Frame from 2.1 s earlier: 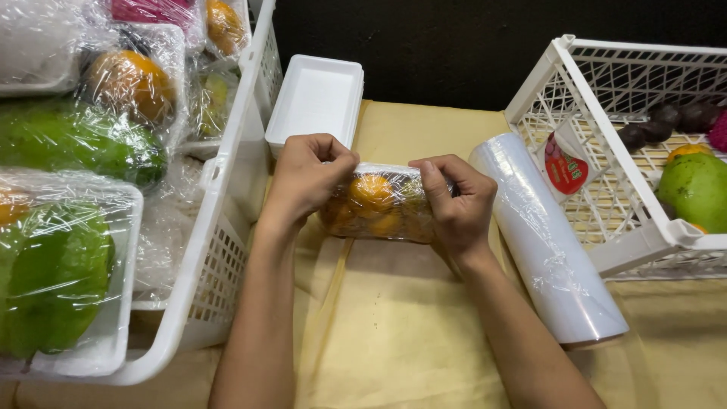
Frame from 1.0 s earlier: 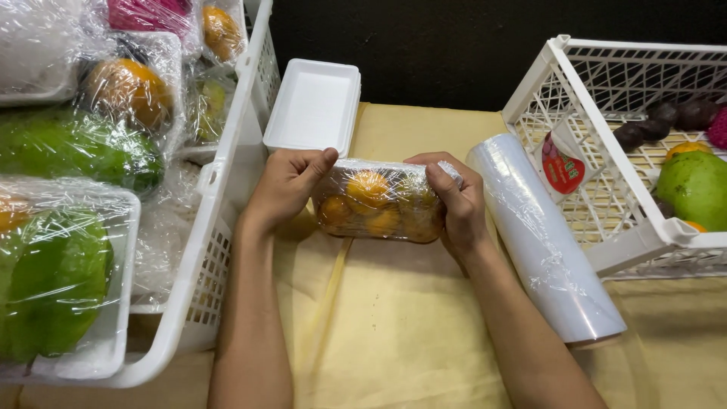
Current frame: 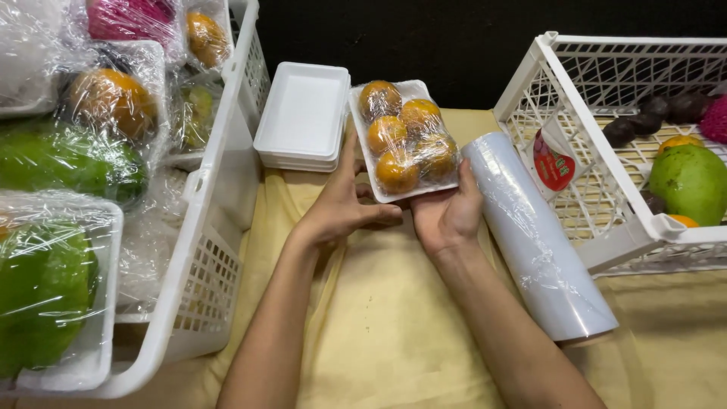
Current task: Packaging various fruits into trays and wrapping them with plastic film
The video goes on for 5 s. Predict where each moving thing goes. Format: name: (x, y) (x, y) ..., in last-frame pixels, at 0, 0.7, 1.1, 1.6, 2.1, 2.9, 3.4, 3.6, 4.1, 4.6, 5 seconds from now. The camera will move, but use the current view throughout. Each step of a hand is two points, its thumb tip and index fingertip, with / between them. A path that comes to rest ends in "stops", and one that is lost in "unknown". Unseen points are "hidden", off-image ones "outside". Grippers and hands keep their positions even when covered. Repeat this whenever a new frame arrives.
film-wrapped tray of small oranges: (404, 140) (395, 133) (397, 140) (395, 135) (392, 126) stops
white foam tray: (302, 110) (302, 110) (302, 110) (302, 110) (302, 110) (302, 110) (304, 111) (310, 112) (335, 136) (353, 196) (360, 229)
left hand: (410, 216)/(356, 119) (371, 172)/(356, 143) (374, 183)/(358, 147) (370, 180)/(358, 148) (376, 188)/(356, 142) (324, 152)/(326, 124) (311, 157)/(319, 148) (324, 151)/(335, 143) (388, 188)/(395, 175) (311, 206)/(275, 171) (315, 234)/(293, 197)
right hand: (468, 155)/(444, 139) (428, 157)/(438, 132) (419, 180)/(440, 142) (422, 178)/(441, 149) (412, 181)/(435, 149) (414, 182)/(418, 161) (386, 191)/(378, 180) (379, 189)/(369, 165) (411, 166)/(399, 151) (423, 167)/(412, 171) (417, 191)/(410, 193)

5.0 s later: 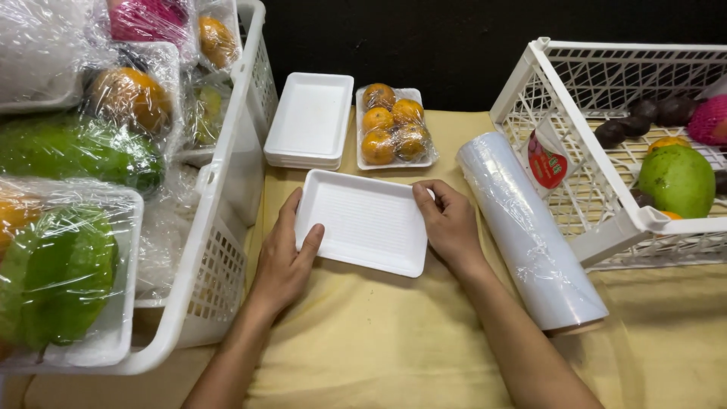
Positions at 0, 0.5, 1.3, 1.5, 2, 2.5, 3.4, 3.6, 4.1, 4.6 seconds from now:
white foam tray: (362, 223) (364, 224) (367, 229) (373, 242) stops
apple in pink foam net: (712, 120) (712, 120) (712, 120) (712, 120) (712, 120) (712, 120) (723, 125) (720, 134) outside (474, 122)
left hand: (320, 225)/(298, 191) (315, 239)/(301, 210) (320, 251)/(321, 229) (326, 253)/(328, 248) (322, 261)/(326, 252) (321, 253)/(320, 226) (312, 266)/(307, 239) (315, 265)/(311, 238) (317, 254)/(311, 223) (365, 251)/(347, 185)
right hand: (417, 185)/(411, 188) (426, 212)/(433, 181) (426, 213)/(425, 181) (438, 206)/(435, 175) (561, 272)/(540, 256) outside (709, 155)/outside (710, 151)/outside (697, 83)/outside (450, 173)/(517, 75)

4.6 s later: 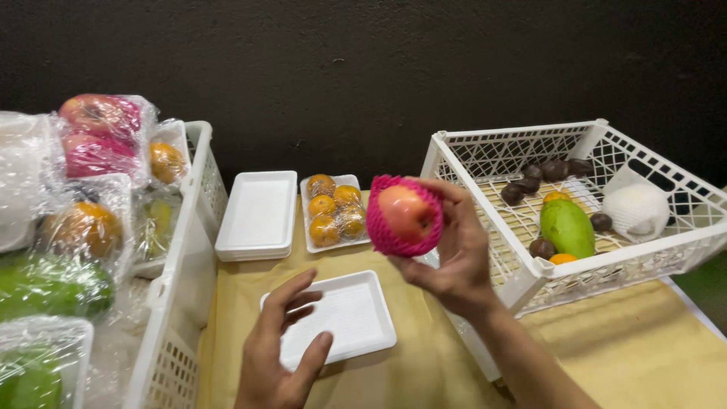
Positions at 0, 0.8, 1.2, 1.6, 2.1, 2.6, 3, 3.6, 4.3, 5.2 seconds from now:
apple in pink foam net: (404, 216) (349, 285) (347, 285) (354, 291) (373, 291) (369, 302) (363, 306) (332, 293) (322, 316) (329, 331)
left hand: (327, 334)/(308, 276) (367, 316)/(328, 255) (348, 314)/(323, 260) (354, 323)/(330, 259) (357, 331)/(341, 260) (364, 326)/(353, 268) (365, 337)/(349, 262) (356, 328)/(321, 255) (329, 354)/(322, 290) (326, 369)/(332, 308)
right hand: (389, 259)/(423, 186) (378, 296)/(372, 258) (378, 297)/(382, 266) (384, 312)/(374, 253) (366, 326)/(381, 264) (365, 330)/(384, 261) (361, 333)/(372, 273) (365, 326)/(369, 257) (343, 333)/(335, 290) (360, 335)/(344, 302)

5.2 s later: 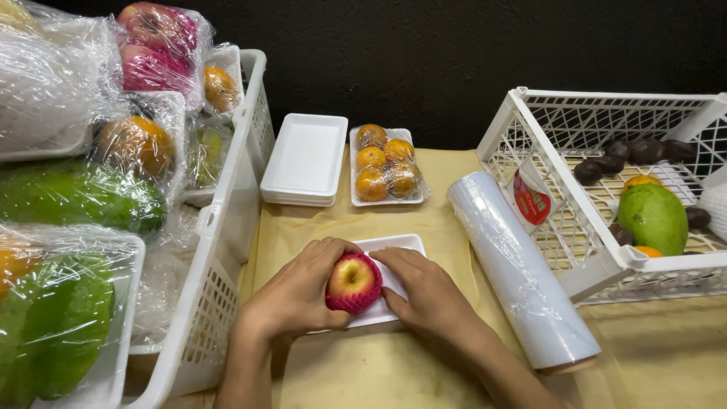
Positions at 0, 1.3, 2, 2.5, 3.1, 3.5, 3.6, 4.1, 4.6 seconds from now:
pear in white foam net: (716, 210) (716, 210) outside (632, 211) (403, 230) (422, 240) (424, 239) (411, 245) (395, 258)
left hand: (347, 319)/(358, 259) (400, 279)/(400, 244) (410, 281)/(415, 248) (493, 299)/(458, 183) (430, 264)/(368, 176) (434, 266)/(402, 180) (426, 274)/(408, 185) (386, 305)/(395, 199) (349, 302)/(356, 245)
right hand: (385, 290)/(371, 254) (707, 186)/outside (715, 182)/outside (530, 252)/(623, 167) (474, 248)/(449, 176) (428, 266)/(447, 188) (432, 261)/(444, 193) (408, 277)/(429, 198) (392, 297)/(405, 220)

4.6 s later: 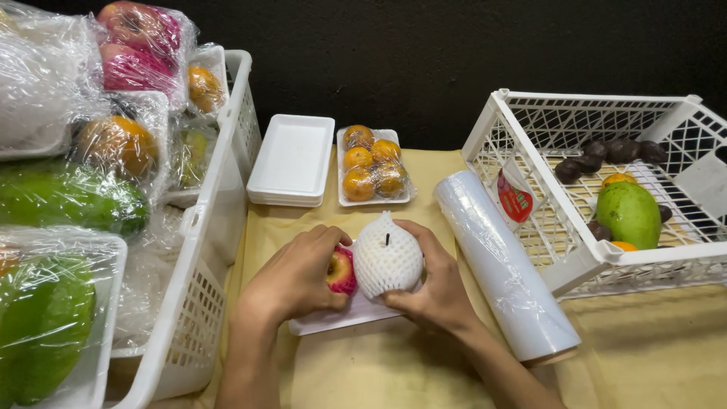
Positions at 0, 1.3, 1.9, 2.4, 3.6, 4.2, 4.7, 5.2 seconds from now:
apple in pink foam net: (337, 270) (332, 274) (332, 275) (321, 278) (304, 271) stops
roll of plastic film: (507, 266) (507, 266) (507, 266) (507, 266) (498, 264) (486, 262) (436, 223) (424, 253)
left hand: (342, 303)/(348, 246) (338, 305)/(341, 249) (358, 316)/(355, 221) (346, 298)/(316, 225) (322, 214)/(303, 216) (344, 206)/(329, 188) (337, 193)/(349, 178) (345, 200)/(348, 204)
right hand: (384, 297)/(397, 221) (371, 292)/(391, 214) (369, 322)/(407, 197) (426, 234)/(430, 208) (505, 238)/(500, 218) (461, 234)/(483, 203) (437, 214)/(414, 186) (422, 245)/(397, 205)

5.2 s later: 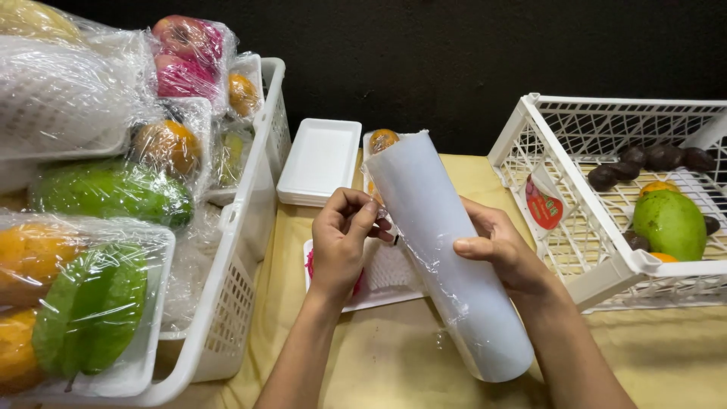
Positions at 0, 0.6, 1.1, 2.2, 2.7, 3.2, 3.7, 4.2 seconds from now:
roll of plastic film: (450, 257) (458, 240) (466, 228) (478, 219) (459, 230) (449, 239) (461, 230) (461, 231)
left hand: (373, 203)/(375, 207) (376, 209)/(374, 191) (440, 246)/(429, 256) (426, 241)/(431, 243) (398, 219)/(404, 235) (400, 213)/(401, 222) (355, 218)/(364, 212) (403, 212)/(421, 219)
right hand: (449, 249)/(424, 209) (448, 240)/(444, 204) (451, 226)/(464, 200) (468, 219)/(520, 143) (450, 240)/(494, 156) (442, 251)/(476, 162) (446, 238)/(494, 154) (445, 241)/(494, 153)

